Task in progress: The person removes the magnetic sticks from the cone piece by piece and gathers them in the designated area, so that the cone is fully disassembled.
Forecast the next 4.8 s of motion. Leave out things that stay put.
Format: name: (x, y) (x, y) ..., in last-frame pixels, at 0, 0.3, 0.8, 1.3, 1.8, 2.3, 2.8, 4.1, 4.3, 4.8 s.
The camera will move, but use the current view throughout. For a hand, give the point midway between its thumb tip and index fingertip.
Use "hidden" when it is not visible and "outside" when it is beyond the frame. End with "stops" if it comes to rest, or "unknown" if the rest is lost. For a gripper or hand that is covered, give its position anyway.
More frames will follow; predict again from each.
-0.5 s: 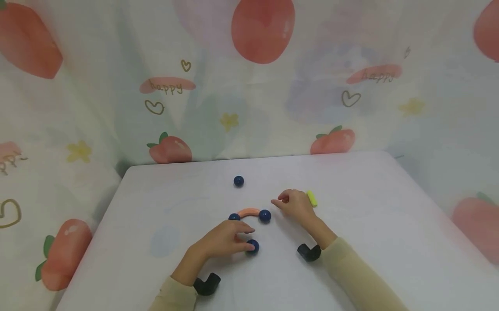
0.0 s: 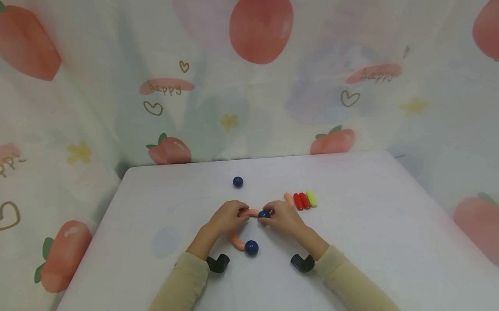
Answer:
dark blue magnetic ball: (264, 216) (264, 216) (268, 224) (272, 214) (267, 201) (256, 189) (251, 183) stops
left hand: (258, 213) (258, 212) (259, 213) (258, 214) (258, 215) (258, 215) (258, 214) (248, 217) (245, 219) (243, 220)
right hand: (269, 215) (269, 216) (273, 222) (277, 213) (272, 199) (263, 188) (259, 181) (263, 193) (260, 204) (250, 216)

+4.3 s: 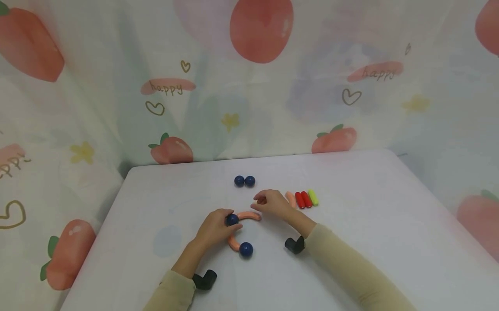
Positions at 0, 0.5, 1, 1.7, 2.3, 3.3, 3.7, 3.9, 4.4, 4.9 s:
curved peach magnetic stick: (249, 214) (246, 215) (256, 212) (265, 208) (277, 203) (284, 203) stops
curved peach magnetic stick: (233, 242) (233, 243) (231, 244) (231, 242) (232, 240) (232, 239) (234, 239) (233, 238) (233, 235) (233, 231)
dark blue magnetic ball: (232, 219) (232, 220) (232, 221) (235, 219) (236, 218) (237, 218) (240, 217) stops
dark blue magnetic ball: (246, 250) (245, 251) (243, 252) (240, 251) (241, 251) (242, 250) (241, 249) (242, 249) (240, 250) (235, 248)
right hand: (261, 203) (252, 214) (259, 214) (273, 210) (286, 203) (291, 201) (287, 198) (275, 200) (251, 211) (249, 217)

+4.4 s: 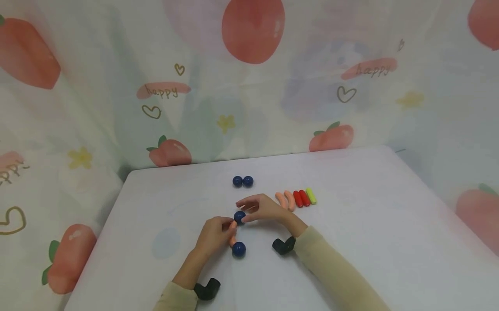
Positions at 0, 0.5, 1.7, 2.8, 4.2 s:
dark blue magnetic ball: (239, 217) (241, 216) (256, 192) (259, 181) (258, 181)
left hand: (244, 223) (245, 220) (245, 222) (244, 222) (244, 247)
right hand: (250, 211) (248, 217) (261, 192) (265, 179) (246, 214)

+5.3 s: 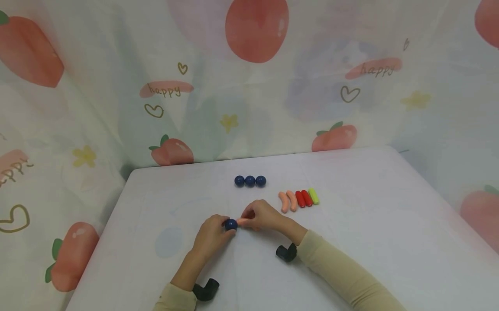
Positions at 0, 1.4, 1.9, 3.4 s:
curved peach magnetic stick: (244, 222) (270, 207) (274, 204) (278, 203)
dark blue magnetic ball: (231, 225) hidden (231, 225) (226, 186)
right hand: (249, 222) (277, 204) (280, 200) (314, 212)

